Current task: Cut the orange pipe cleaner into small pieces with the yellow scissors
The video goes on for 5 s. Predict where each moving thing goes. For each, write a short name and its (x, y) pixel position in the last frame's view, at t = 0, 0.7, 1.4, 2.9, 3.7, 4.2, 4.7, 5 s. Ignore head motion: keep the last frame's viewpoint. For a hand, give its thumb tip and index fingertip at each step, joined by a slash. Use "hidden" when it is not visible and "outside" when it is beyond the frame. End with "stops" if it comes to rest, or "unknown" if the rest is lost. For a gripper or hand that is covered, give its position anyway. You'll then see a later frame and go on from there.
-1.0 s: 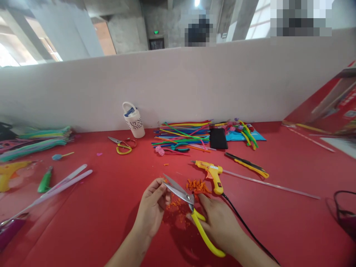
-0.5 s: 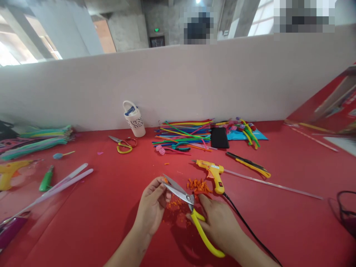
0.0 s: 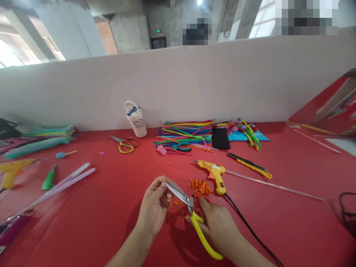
large yellow-handled scissors: (191, 212) (191, 212) (191, 211) (201, 200) (193, 208) stops
short orange pipe cleaner piece: (165, 180) (164, 180) (163, 179) (191, 204) (166, 179) stops
left hand: (166, 183)/(167, 183) (167, 183)/(167, 183) (167, 182)/(168, 184) (195, 210)/(194, 210) (169, 183)/(167, 184) stops
right hand: (191, 214)/(197, 210) (190, 213)/(197, 213) (190, 213)/(198, 212) (193, 203)/(199, 207) (193, 210)/(199, 208) (191, 211)/(198, 209) (189, 212)/(198, 211) (188, 214)/(198, 211)

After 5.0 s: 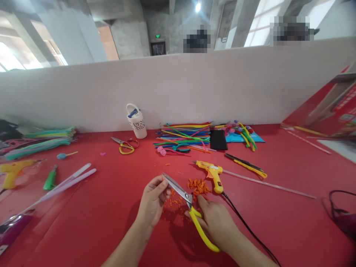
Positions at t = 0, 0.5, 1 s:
large yellow-handled scissors: (191, 208) (191, 206) (204, 194)
short orange pipe cleaner piece: (165, 178) (165, 178) (192, 201)
left hand: (168, 182)/(167, 183) (169, 182)/(169, 184) (192, 203)/(192, 207)
right hand: (187, 211)/(197, 209) (189, 208)/(200, 211) (192, 198)/(195, 201)

